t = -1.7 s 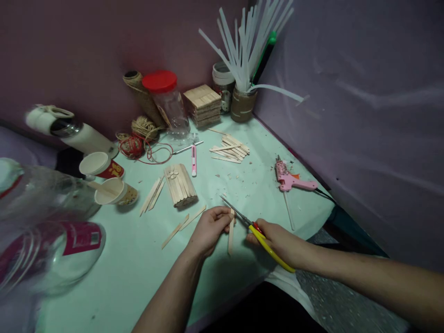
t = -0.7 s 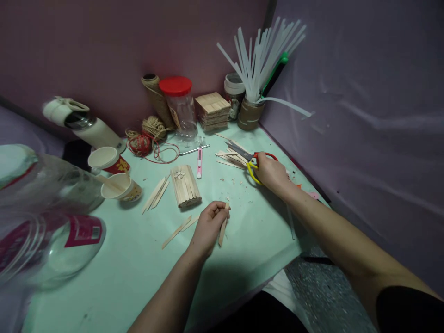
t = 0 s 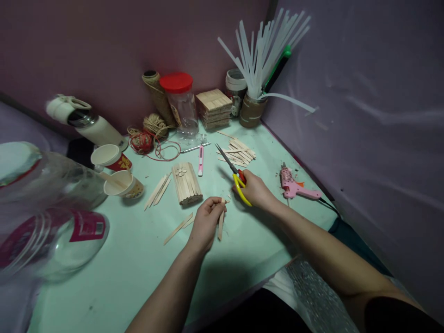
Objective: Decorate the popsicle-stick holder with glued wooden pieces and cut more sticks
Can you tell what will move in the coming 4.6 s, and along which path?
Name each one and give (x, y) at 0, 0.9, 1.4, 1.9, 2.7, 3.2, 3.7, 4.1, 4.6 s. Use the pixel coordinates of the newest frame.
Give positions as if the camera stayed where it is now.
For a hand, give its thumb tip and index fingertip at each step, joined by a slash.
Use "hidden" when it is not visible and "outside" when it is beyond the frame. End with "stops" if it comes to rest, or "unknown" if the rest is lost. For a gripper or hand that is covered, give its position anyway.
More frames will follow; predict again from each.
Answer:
scissors with red and yellow handles: (236, 176) (252, 161) (248, 165) (245, 167) (241, 171) (240, 170) (192, 165) (140, 157) (106, 149)
pale popsicle stick: (221, 223) (223, 223) (177, 227) stops
tan popsicle stick: hidden hidden hidden hidden (57, 173) (46, 189) (32, 210) (108, 227) (127, 227)
brownish popsicle stick: hidden hidden hidden hidden hidden hidden (103, 174) (113, 190) (118, 178)
left hand: (226, 202)/(224, 204) (227, 213)/(226, 208) (165, 218)/(170, 211) (128, 175)/(128, 171) (67, 171)/(64, 169) (103, 175)/(103, 179) (50, 187)/(58, 194) (87, 201)/(100, 211) (103, 210)/(108, 213)
right hand: (236, 187)/(241, 183) (234, 166)/(243, 167) (230, 172)/(240, 173) (227, 175)/(237, 176) (223, 180)/(233, 179) (223, 180)/(232, 181) (167, 182)/(185, 171) (105, 171)/(136, 161) (101, 164)/(111, 153)

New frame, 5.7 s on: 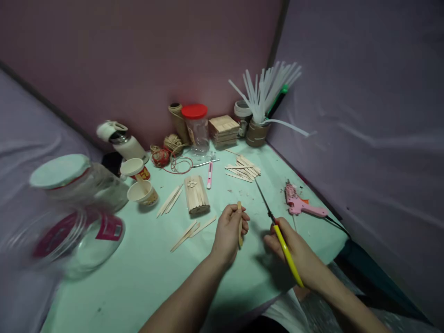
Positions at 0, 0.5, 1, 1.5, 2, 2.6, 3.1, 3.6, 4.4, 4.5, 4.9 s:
scissors with red and yellow handles: (276, 228) (259, 240) (259, 237) (258, 238) (260, 241) (263, 243) (263, 241) (275, 227) (268, 223) (267, 226) (261, 239)
tan popsicle stick: (240, 225) (241, 229) (241, 230) (241, 232) (241, 237) (241, 242) (241, 239) (243, 221) (242, 241) (241, 232) (241, 230)
left hand: (243, 206)/(243, 211) (245, 211)/(242, 209) (246, 214)/(244, 215) (247, 214)/(243, 217) (249, 217)/(245, 220) (252, 222)/(247, 225) (250, 219)/(245, 223) (238, 208)/(233, 211) (252, 229)/(251, 230) (246, 218)/(244, 218) (243, 215)/(240, 214)
right hand: (262, 234)/(274, 237) (252, 248)/(262, 243) (252, 247)/(261, 241) (250, 248)/(261, 244) (250, 246)/(262, 249) (253, 246)/(265, 253) (254, 244)/(266, 253) (256, 235)/(263, 235) (257, 235)/(269, 231) (256, 240)/(269, 234) (252, 256)/(261, 239)

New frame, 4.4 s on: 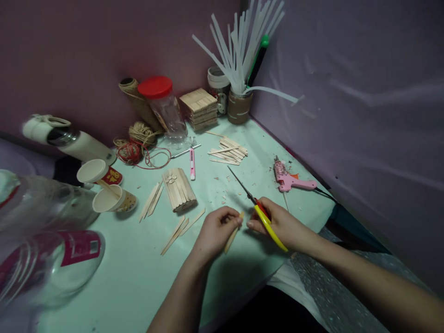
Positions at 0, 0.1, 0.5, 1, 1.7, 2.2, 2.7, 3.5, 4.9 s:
scissors with red and yellow handles: (259, 209) (258, 212) (253, 226) (253, 226) (256, 232) (256, 229) (263, 174) (256, 164) (240, 177)
tan popsicle stick: (233, 233) (231, 225) (230, 223) (231, 221) (235, 232) (233, 233) (237, 233) (185, 226) hidden
few trimmed popsicle sticks: (182, 230) (182, 230) (182, 230) (182, 230) (182, 230) (182, 230) (182, 230) (191, 225) (158, 233)
left hand: (242, 219)/(241, 220) (235, 209)/(233, 209) (231, 206)/(228, 205) (232, 207)/(231, 207) (239, 212)/(236, 214) (240, 211)/(236, 213) (242, 221)/(240, 214) (185, 232)/(184, 220) (141, 251)/(148, 247)
right hand: (248, 224)/(260, 217) (248, 229)/(261, 220) (246, 245)/(253, 225) (246, 247)/(252, 225) (247, 239)/(260, 239) (248, 234)/(261, 240) (258, 165)/(256, 182) (246, 161)/(247, 175) (222, 193)/(232, 192)

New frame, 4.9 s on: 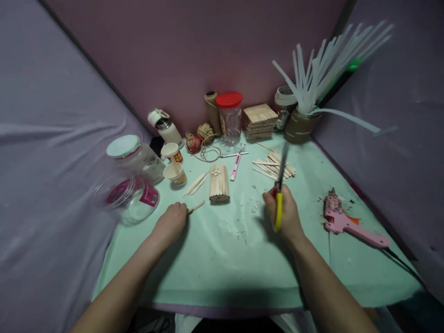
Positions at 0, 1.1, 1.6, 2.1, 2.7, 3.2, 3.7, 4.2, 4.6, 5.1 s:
scissors with red and yellow handles: (280, 191) (215, 244) stops
few trimmed popsicle sticks: (194, 208) (155, 219) stops
bunch of popsicle sticks: hidden (282, 167) (280, 164) (223, 127) (169, 170) (168, 169) (168, 169) (168, 169) (168, 169) (176, 172)
left hand: (179, 215)/(183, 216) (211, 215)/(210, 206) (221, 222)/(223, 218) (194, 213)/(196, 208) (178, 214)/(181, 210) (175, 200)/(176, 207) (107, 155)/(90, 141) (124, 103)/(108, 85) (168, 172)/(143, 156) (187, 179)/(164, 167)
right hand: (256, 197)/(267, 200) (273, 156)/(277, 151) (268, 157)/(271, 152) (220, 125)/(224, 128) (163, 166)/(168, 159) (198, 152)/(198, 146) (167, 141)/(174, 124) (166, 141)/(172, 121) (210, 143)/(213, 123) (238, 194)/(242, 175)

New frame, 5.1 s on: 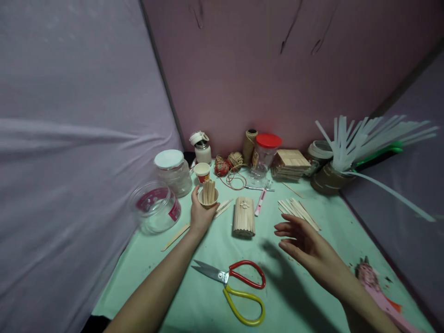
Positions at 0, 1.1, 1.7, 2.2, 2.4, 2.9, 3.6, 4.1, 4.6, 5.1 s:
bunch of popsicle sticks: (209, 192) (219, 204) (205, 190) (216, 196) (219, 206) (217, 215) (215, 214) (214, 215) (219, 216) (220, 215)
beige patterned paper cup: (208, 198) (214, 208) (202, 196) (214, 204) (219, 215) (218, 218) (214, 215) (213, 215) (217, 217) (217, 215)
left hand: (217, 201)/(198, 184) (223, 214)/(205, 193) (216, 200)/(198, 184) (228, 210)/(213, 192) (229, 220)/(216, 199) (227, 226)/(214, 203) (223, 223)/(207, 202) (219, 223)/(208, 202) (218, 224)/(215, 204) (218, 223)/(213, 203)
right hand: (281, 239)/(281, 218) (273, 244)/(272, 228) (281, 248)/(278, 232) (259, 232)/(259, 214) (231, 212)/(234, 194) (217, 228)/(209, 204) (218, 212)/(216, 211) (219, 220)/(216, 216) (224, 218)/(223, 214) (233, 219)/(231, 213)

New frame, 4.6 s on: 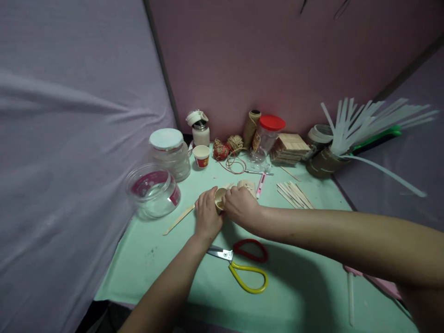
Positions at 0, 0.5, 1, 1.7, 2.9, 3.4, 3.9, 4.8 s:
bunch of popsicle sticks: (223, 199) (223, 198) (225, 199) (218, 200) (215, 206) (212, 210) (217, 193) (204, 169)
beige patterned paper cup: (221, 200) (220, 198) (214, 204) (216, 215) (214, 213) (212, 216) (210, 198) (202, 177)
left hand: (221, 207)/(218, 188) (220, 206)/(216, 187) (222, 212)/(205, 189) (208, 210)/(205, 199) (222, 227)/(203, 197) (222, 223)/(215, 208) (223, 207)/(210, 191) (211, 191)/(195, 177)
right hand: (229, 201)/(226, 197) (237, 202)/(234, 196) (244, 202)/(243, 205) (222, 215)/(229, 219) (223, 220)/(219, 196) (222, 204)/(213, 196) (249, 190)/(252, 175) (255, 272)/(249, 260)

